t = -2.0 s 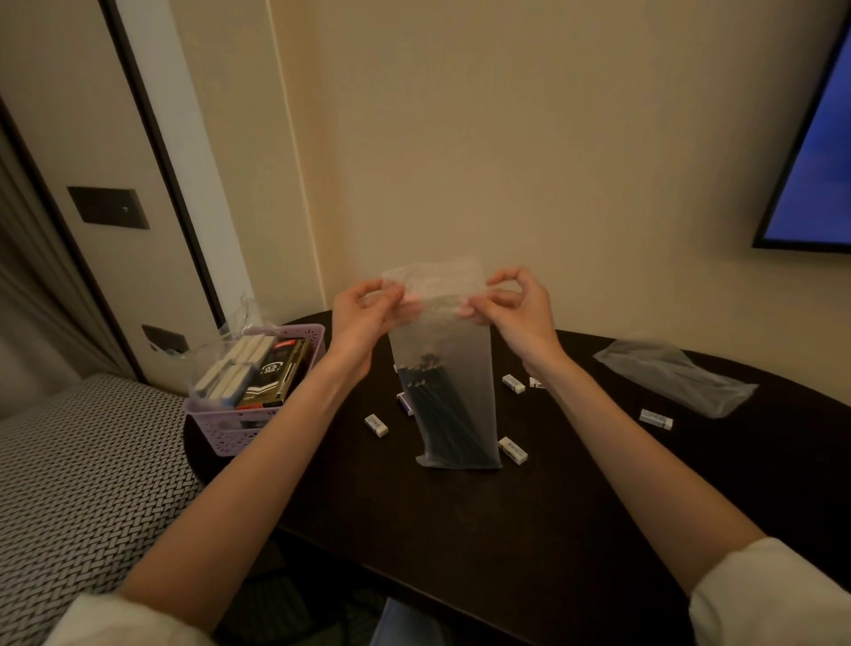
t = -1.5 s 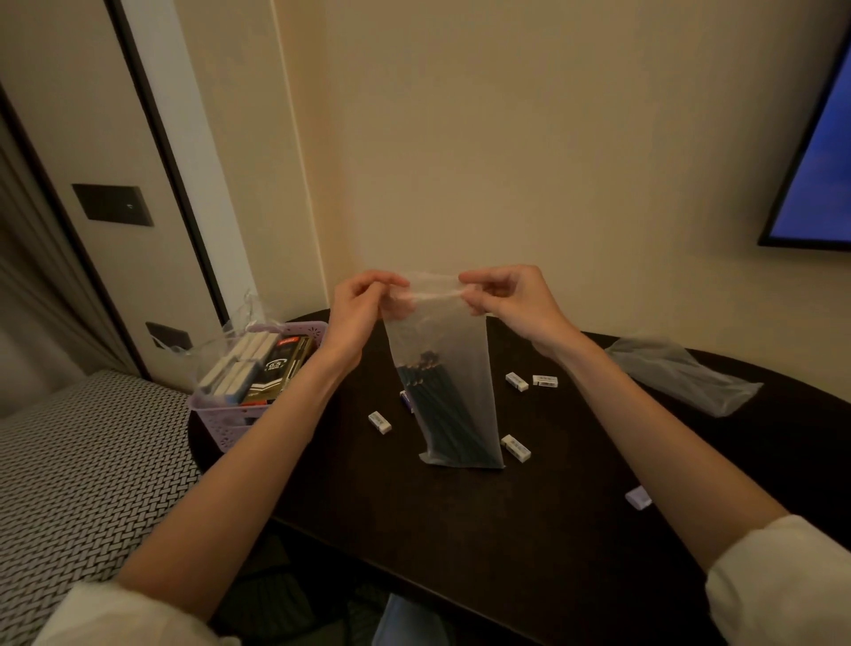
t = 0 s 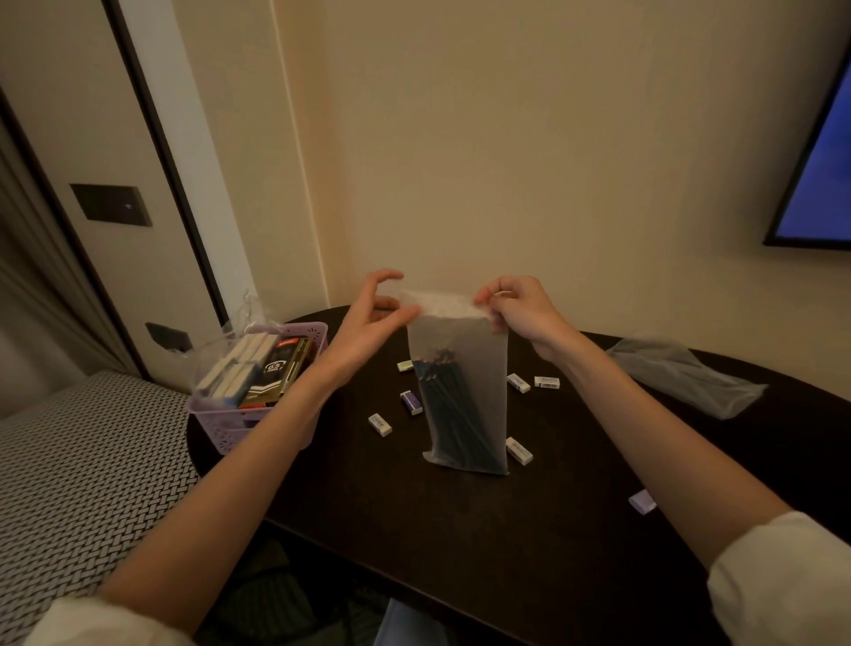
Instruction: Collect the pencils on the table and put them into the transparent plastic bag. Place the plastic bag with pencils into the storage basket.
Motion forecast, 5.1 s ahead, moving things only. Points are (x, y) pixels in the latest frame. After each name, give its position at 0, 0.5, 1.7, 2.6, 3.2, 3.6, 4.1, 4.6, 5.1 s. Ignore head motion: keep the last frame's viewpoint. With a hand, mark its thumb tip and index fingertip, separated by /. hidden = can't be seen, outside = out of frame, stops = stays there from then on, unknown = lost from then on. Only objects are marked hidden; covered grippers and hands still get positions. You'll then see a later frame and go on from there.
clear plastic bag of pencils: (460, 386) (458, 394) (455, 411) (457, 408) (335, 343) (281, 351) (283, 369) (290, 366) (291, 366)
left hand: (414, 307)/(406, 279) (423, 333)/(427, 312) (408, 354)/(415, 341) (418, 374)/(420, 364) (321, 278)/(310, 286) (282, 294)/(263, 298) (270, 317)/(268, 322) (287, 345)/(268, 326) (290, 345)/(268, 328)
right hand: (496, 301)/(476, 302) (468, 328)/(462, 313) (464, 350)/(459, 348) (467, 362)/(464, 348) (363, 291)/(359, 294) (313, 317)/(320, 318) (313, 328)/(322, 328) (302, 328)/(328, 327) (310, 318)/(327, 327)

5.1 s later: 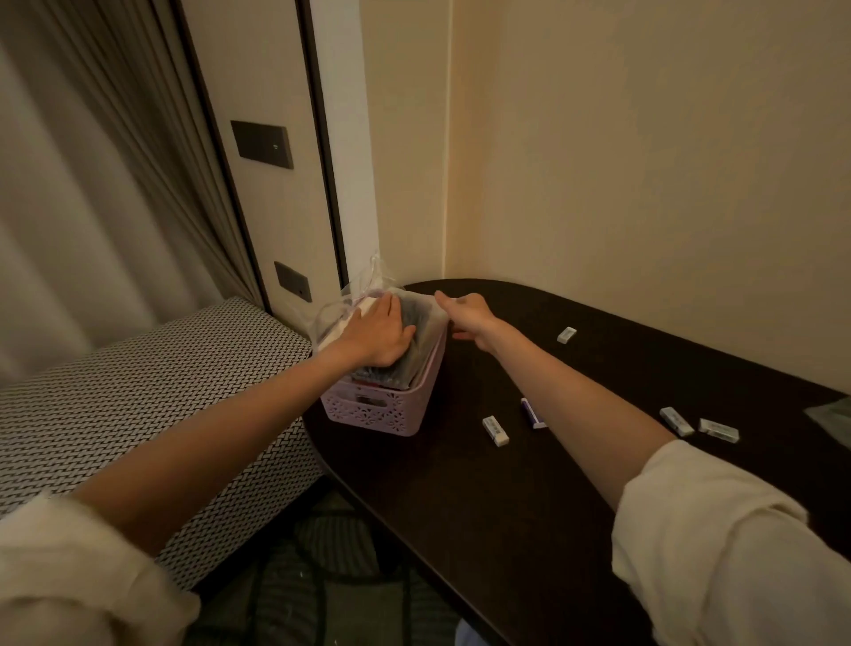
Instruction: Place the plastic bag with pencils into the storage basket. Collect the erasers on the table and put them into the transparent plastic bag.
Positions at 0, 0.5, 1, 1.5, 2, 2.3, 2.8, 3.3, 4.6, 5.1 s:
clear plastic bag of pencils: (408, 342) (391, 328) (401, 341) stops
clear plastic bag for erasers: (834, 420) (834, 420) (834, 420) outside (749, 393) (694, 379) (651, 324) (624, 361) (617, 389) (606, 374)
lilac eraser: outside outside outside outside outside outside outside outside outside (828, 503)
white eraser in printed sleeve: outside outside outside outside outside outside outside hidden outside (813, 500)
left hand: (413, 322)/(392, 297) (464, 314)/(454, 297) (688, 417)/(683, 374) (751, 434)/(746, 388) (714, 378)/(697, 375) (737, 388)/(724, 402) (711, 376)/(713, 370) (670, 408)/(675, 412) (692, 439)/(697, 441) (664, 418)/(667, 423)
right hand: (437, 295)/(450, 306) (537, 322)/(536, 323) (846, 472)/outside outside (835, 423)/(830, 423) (785, 409)/(782, 410) (745, 369)/(721, 363) (790, 439)/(747, 459) outside (795, 497)/(807, 480)

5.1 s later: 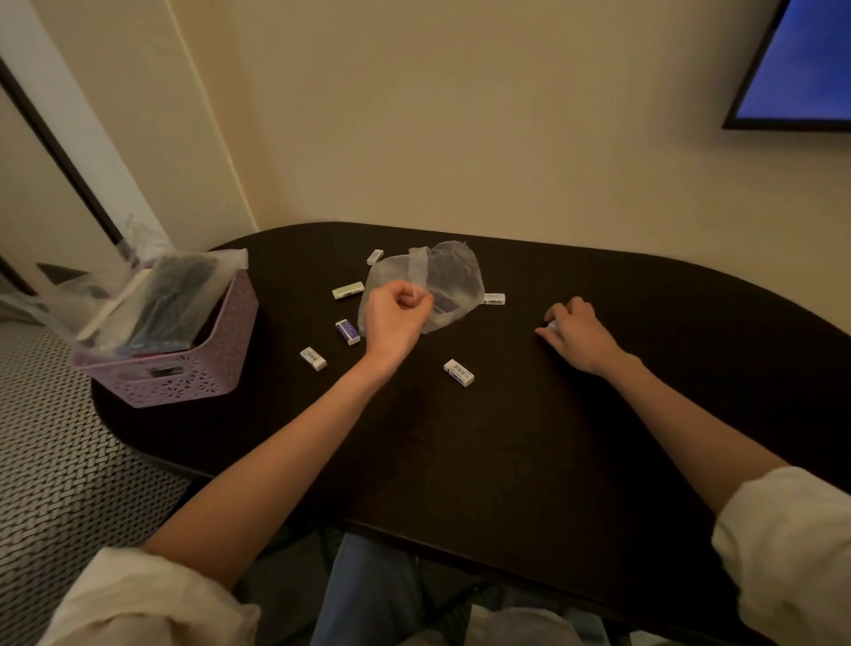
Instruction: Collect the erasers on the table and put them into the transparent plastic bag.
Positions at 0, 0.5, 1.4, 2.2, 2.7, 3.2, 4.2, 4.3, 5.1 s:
clear plastic bag for erasers: (428, 284) (413, 286) (402, 295) (399, 290) (392, 316) (401, 335) (405, 348) (405, 347) (386, 338)
lilac eraser: (551, 324) (500, 324) (513, 355) (459, 308) (428, 316) hidden hidden hidden hidden
white eraser in printed sleeve: (552, 326) (500, 317) (513, 347) (451, 298) hidden hidden hidden hidden hidden
white eraser in printed sleeve: (459, 372) (459, 372) (479, 336) (447, 281) (427, 295) hidden hidden hidden hidden
white eraser in printed sleeve: (493, 298) (493, 298) (493, 298) (493, 298) (493, 298) (493, 298) (493, 298) (493, 298) (460, 299)
left hand: (428, 298)/(429, 300) (406, 301)/(406, 306) (396, 312)/(395, 313) (408, 299)/(409, 307) (413, 304)/(419, 304) (404, 308)/(409, 310) (454, 308)/(450, 305) (448, 298)/(440, 306) (395, 279)/(395, 282)
right hand: (538, 328)/(547, 314) (495, 303)/(486, 303) (477, 335)/(476, 348) (447, 288)/(428, 285) (413, 257)/(400, 289) (419, 266)/(409, 309) (504, 304)/(501, 302) (506, 311)/(510, 291) (455, 301)/(455, 288)

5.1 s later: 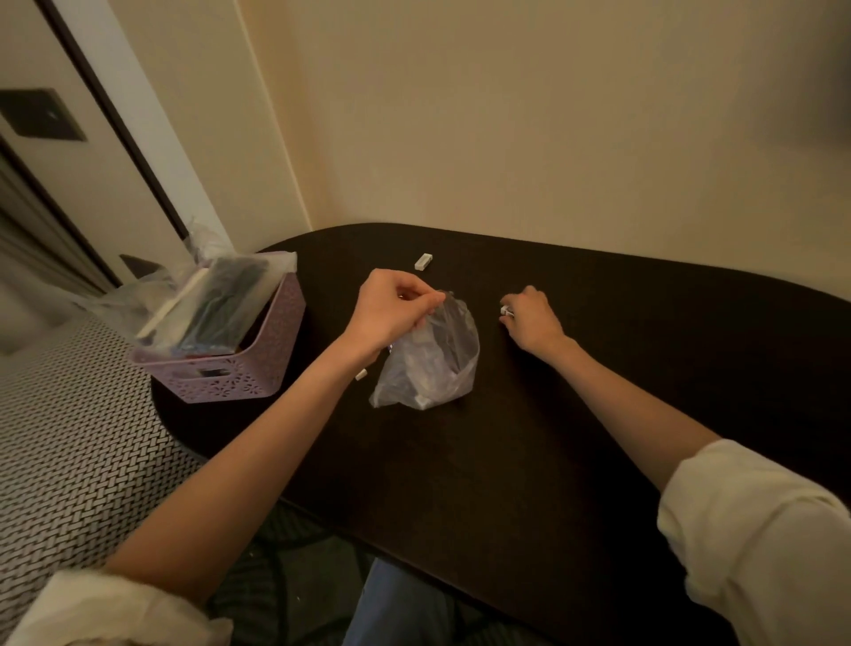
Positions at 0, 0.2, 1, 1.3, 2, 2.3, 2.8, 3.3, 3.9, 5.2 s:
clear plastic bag for erasers: (428, 356) (434, 357) (426, 365) (425, 356) (297, 362) (287, 368) (288, 362) (293, 361) (299, 376) (328, 344)
white eraser in printed sleeve: (360, 374) (360, 374) (360, 374) (360, 374) (360, 374) (360, 374) (371, 354) (381, 336) (306, 326) hidden
blue-sleeved eraser: hidden hidden hidden hidden (379, 349) (379, 349) (355, 342) (386, 333) (321, 324) hidden
green-sleeved eraser: (390, 296) (390, 296) (390, 296) (390, 296) (390, 296) (390, 296) (390, 296) (390, 296) hidden (413, 263)
left hand: (441, 293)/(441, 296) (449, 296)/(451, 297) (457, 310)/(456, 307) (439, 294)/(437, 290) (272, 286)/(275, 286) (249, 303)/(251, 307) (250, 297)/(253, 301) (260, 296)/(263, 299) (286, 298)/(291, 300) (322, 267)/(327, 267)
right hand: (505, 315)/(505, 300) (506, 311)/(508, 296) (460, 354)/(451, 331) (466, 345)/(500, 323) (339, 312)/(329, 311) (369, 306)/(367, 319) (350, 343)/(346, 342) (383, 341)/(382, 319) (302, 334)/(296, 333) (417, 267)/(419, 253)

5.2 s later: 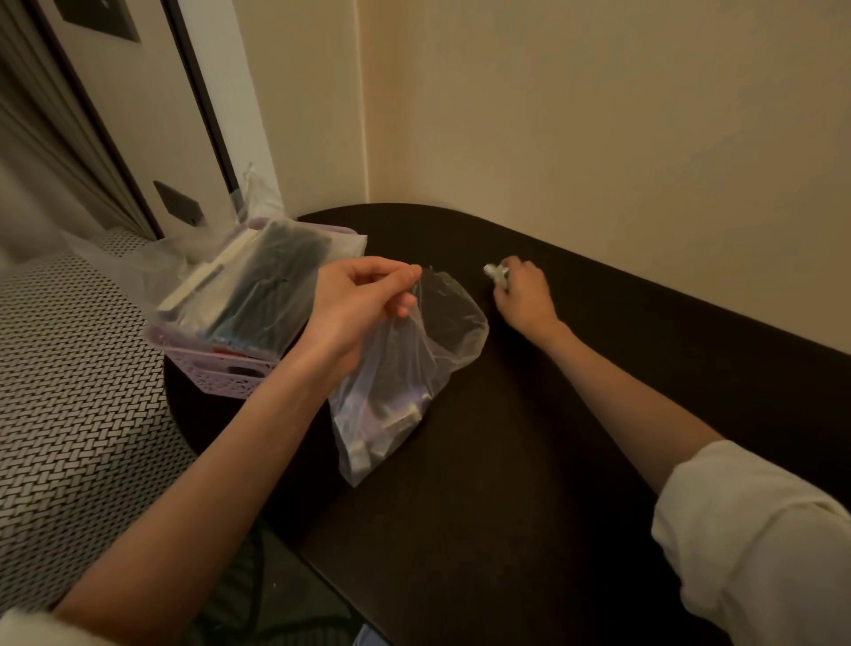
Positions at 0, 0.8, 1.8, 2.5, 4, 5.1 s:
clear plastic bag for erasers: (399, 373) (396, 371) (380, 398) (381, 385) (476, 394) (482, 408)
green-sleeved eraser: (495, 273) (484, 267) hidden hidden (447, 470) (449, 479)
left hand: (412, 273)/(416, 272) (411, 279)/(414, 279) (398, 279)/(401, 284) (345, 272)/(353, 275) (458, 421)/(462, 409) (445, 330)/(462, 327)
right hand: (500, 279)/(504, 262) (491, 278)/(492, 273) (408, 373)/(407, 376) (437, 355)/(436, 365) (564, 313)/(540, 300) (547, 358)/(526, 348)

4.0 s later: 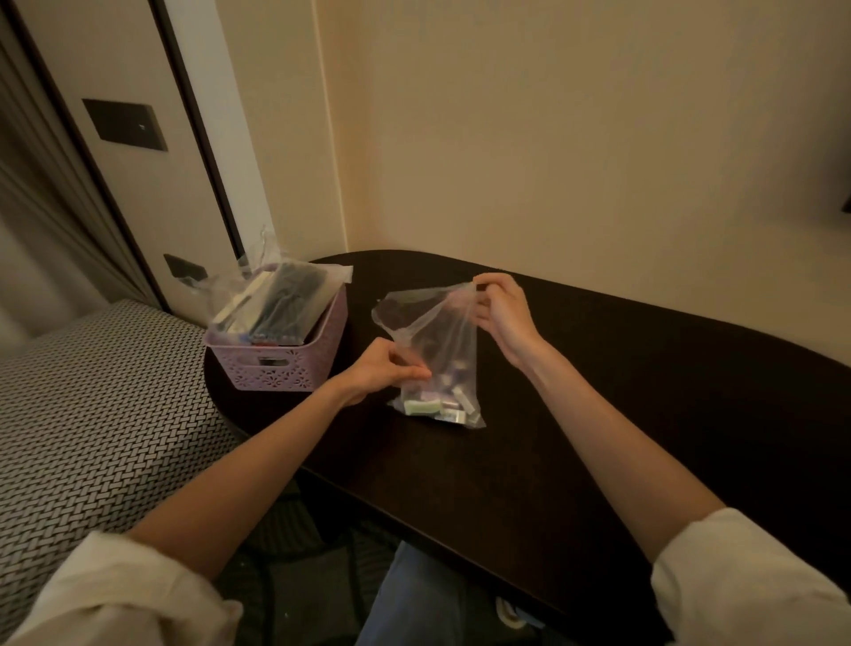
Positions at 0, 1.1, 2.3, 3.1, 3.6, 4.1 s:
clear plastic bag for erasers: (436, 353) (439, 356) (439, 374) (437, 384) (437, 386) (437, 393)
left hand: (427, 376)/(429, 368) (409, 307)/(420, 307) (400, 315)/(407, 323) (396, 349)/(406, 352) (425, 363)/(430, 342) (410, 371)/(415, 370)
right hand: (483, 291)/(468, 285) (474, 315)/(462, 314) (467, 329)/(466, 332) (485, 349)/(466, 351) (457, 355)/(462, 333) (463, 374)/(460, 376)

